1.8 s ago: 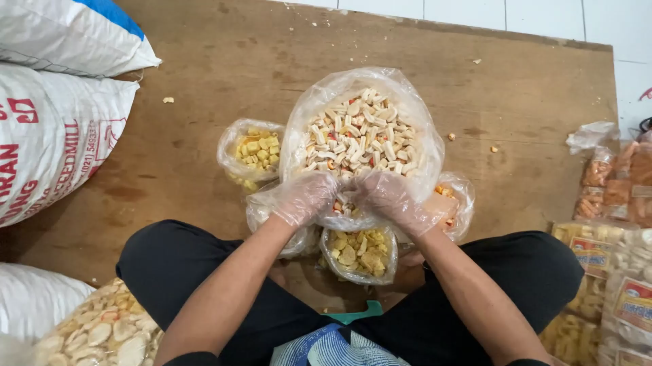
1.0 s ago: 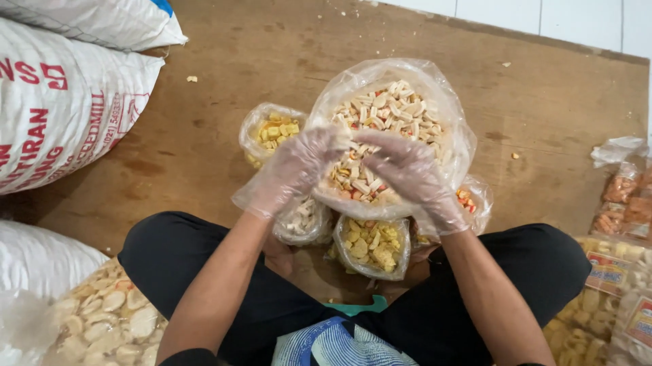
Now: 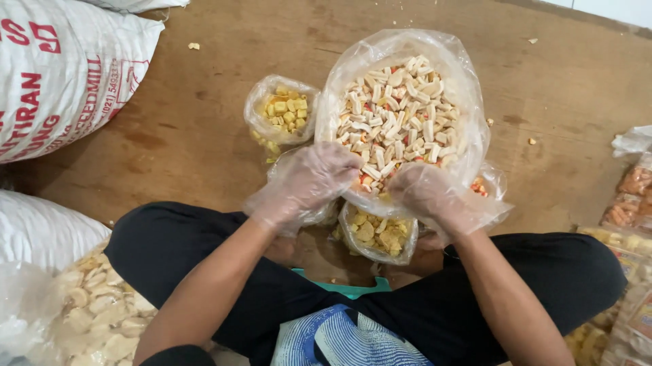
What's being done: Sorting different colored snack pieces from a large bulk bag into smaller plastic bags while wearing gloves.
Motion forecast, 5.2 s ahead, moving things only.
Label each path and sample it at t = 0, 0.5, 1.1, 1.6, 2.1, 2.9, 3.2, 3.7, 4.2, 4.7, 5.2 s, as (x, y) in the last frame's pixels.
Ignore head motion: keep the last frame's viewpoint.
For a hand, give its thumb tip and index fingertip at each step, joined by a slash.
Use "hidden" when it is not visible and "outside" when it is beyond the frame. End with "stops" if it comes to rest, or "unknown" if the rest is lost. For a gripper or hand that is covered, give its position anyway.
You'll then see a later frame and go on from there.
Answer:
bunch of orange-red snack pieces: hidden hidden (365, 184) (389, 158) (413, 146) (391, 118) (403, 117) (478, 166) (471, 137) (416, 99) (406, 121)
left hand: (354, 173)/(357, 177) (345, 176)/(340, 184) (354, 185)/(344, 181) (369, 159)/(367, 162) (418, 152)/(416, 144) (392, 125)/(391, 117) (398, 111)/(396, 109) (483, 169)/(488, 167) (470, 138)/(479, 120) (426, 96)/(418, 92) (409, 119)/(406, 112)
right hand: (398, 195)/(390, 195) (377, 190)/(363, 173) (357, 198)/(365, 189) (391, 164)/(389, 153) (417, 147)/(417, 140) (507, 206)/(505, 193) (495, 188)/(496, 177) (506, 160)/(486, 133) (492, 111)/(481, 109) (547, 114)/(539, 115) (505, 182)/(492, 179)

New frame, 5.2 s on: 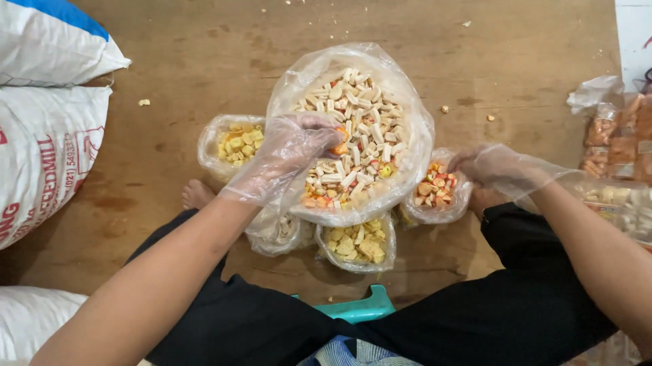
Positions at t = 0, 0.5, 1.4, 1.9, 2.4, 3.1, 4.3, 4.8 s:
bunch of orange-red snack pieces: (339, 139) (358, 143) (339, 129) (298, 139) (314, 140) (313, 137) (350, 143) (364, 142)
left hand: (340, 138)/(338, 131) (361, 137)/(355, 136) (345, 146)/(341, 115) (307, 155)/(311, 130) (321, 147)/(321, 142) (322, 137)/(320, 141) (344, 139)/(343, 141) (360, 147)/(351, 154)
right hand: (462, 169)/(450, 169) (418, 128)/(412, 108) (447, 94)/(443, 84) (461, 178)/(455, 179) (472, 175)/(476, 169) (442, 190)/(442, 186) (428, 134)/(424, 114) (362, 153)/(352, 132)

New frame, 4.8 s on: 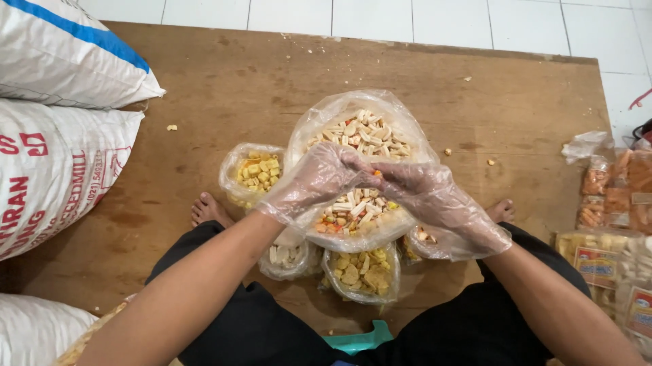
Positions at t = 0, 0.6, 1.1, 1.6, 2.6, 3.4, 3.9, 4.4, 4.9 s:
bunch of orange-red snack pieces: (377, 174) (461, 175) hidden hidden hidden hidden hidden hidden hidden
left hand: (373, 179)/(365, 184) (330, 171)/(328, 175) (328, 222)/(329, 227) (336, 201)/(340, 210) (342, 185)/(343, 182) (325, 223)/(318, 229) (312, 220)/(308, 230) (312, 211)/(311, 225) (308, 213)/(305, 223)
right hand: (376, 184)/(367, 165) (469, 173)/(456, 183) (447, 230)/(445, 225) (482, 156)/(471, 135) (348, 188)/(339, 181) (482, 181)/(471, 178) (464, 223)/(461, 209) (467, 179)/(454, 156) (390, 198)/(372, 190)

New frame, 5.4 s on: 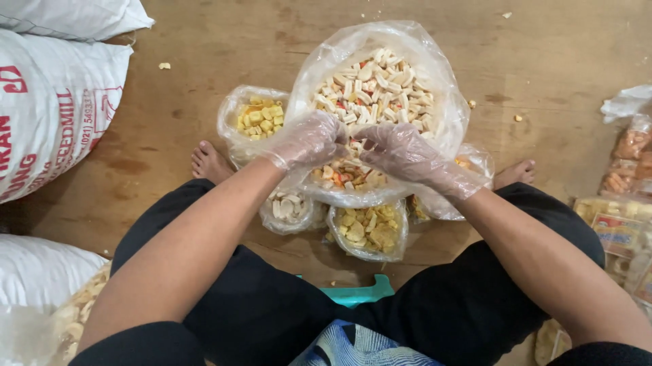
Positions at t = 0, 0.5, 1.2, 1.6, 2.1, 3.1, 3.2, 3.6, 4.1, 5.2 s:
small yellowish snack piece: hidden (365, 129) (431, 104) (510, 99) hidden hidden hidden hidden hidden hidden
bunch of orange snack pieces: hidden hidden hidden hidden hidden (377, 141) (387, 144) (416, 160) (424, 156) (408, 138)
left hand: (341, 159)/(336, 160) (355, 132)/(358, 131) (365, 163)/(353, 163) (356, 162)/(347, 169) (327, 162)/(334, 173) (368, 155)/(383, 152) (381, 157)/(395, 149) (414, 167)/(425, 158) (423, 164)/(436, 150) (408, 144)/(409, 137)
right hand: (357, 160)/(348, 143) (370, 143)/(366, 142) (430, 110)/(418, 106) (519, 112)/(499, 101) (507, 155)/(504, 162) (531, 139)/(527, 124) (526, 137)/(520, 122) (450, 176)/(442, 145) (426, 167)/(428, 142) (483, 157)/(483, 147)

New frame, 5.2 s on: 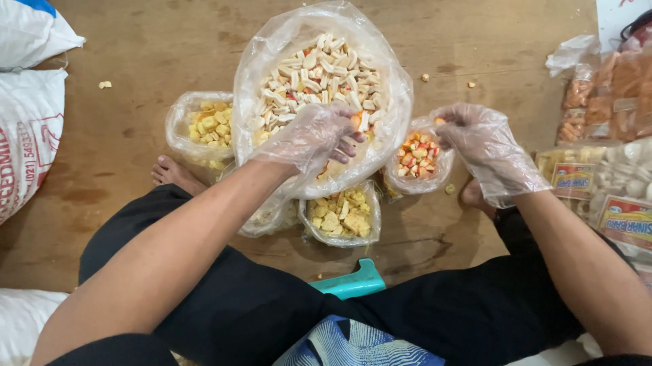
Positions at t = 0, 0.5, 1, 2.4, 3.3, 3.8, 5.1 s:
bunch of orange snack pieces: (358, 121) (357, 117) (353, 114) (412, 109) hidden hidden hidden
left hand: (357, 127)/(359, 120) (358, 126)/(358, 120) (352, 116)/(354, 112) (311, 146)/(309, 145) (298, 180)/(297, 186) (297, 172)/(309, 178) (342, 135)/(344, 123)
right hand: (433, 129)/(433, 119) (439, 147)/(432, 142) (415, 134)/(432, 118) (413, 120)/(408, 112) (442, 143)/(440, 136) (448, 138)/(441, 130) (351, 147)/(348, 121)

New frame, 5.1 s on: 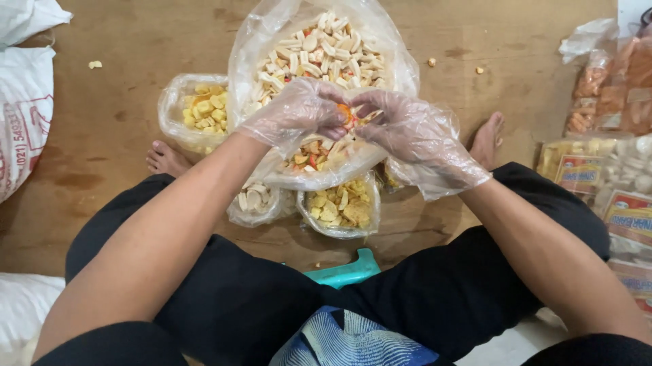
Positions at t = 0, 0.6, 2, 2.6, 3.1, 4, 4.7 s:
bunch of orange-red snack pieces: (346, 115) (343, 94) (317, 83) (325, 81) (328, 71) (357, 97) (350, 104)
left hand: (344, 120)/(346, 108) (338, 94)/(338, 89) (316, 83)/(323, 81) (328, 79)/(333, 76) (335, 82)/(334, 68) (352, 96)/(349, 88) (343, 103)/(350, 97)
right hand: (354, 133)/(351, 105) (356, 111)/(350, 93) (432, 69)/(425, 73) (449, 90)/(439, 88) (452, 111)/(442, 111) (374, 121)/(360, 76) (332, 116)/(329, 97)

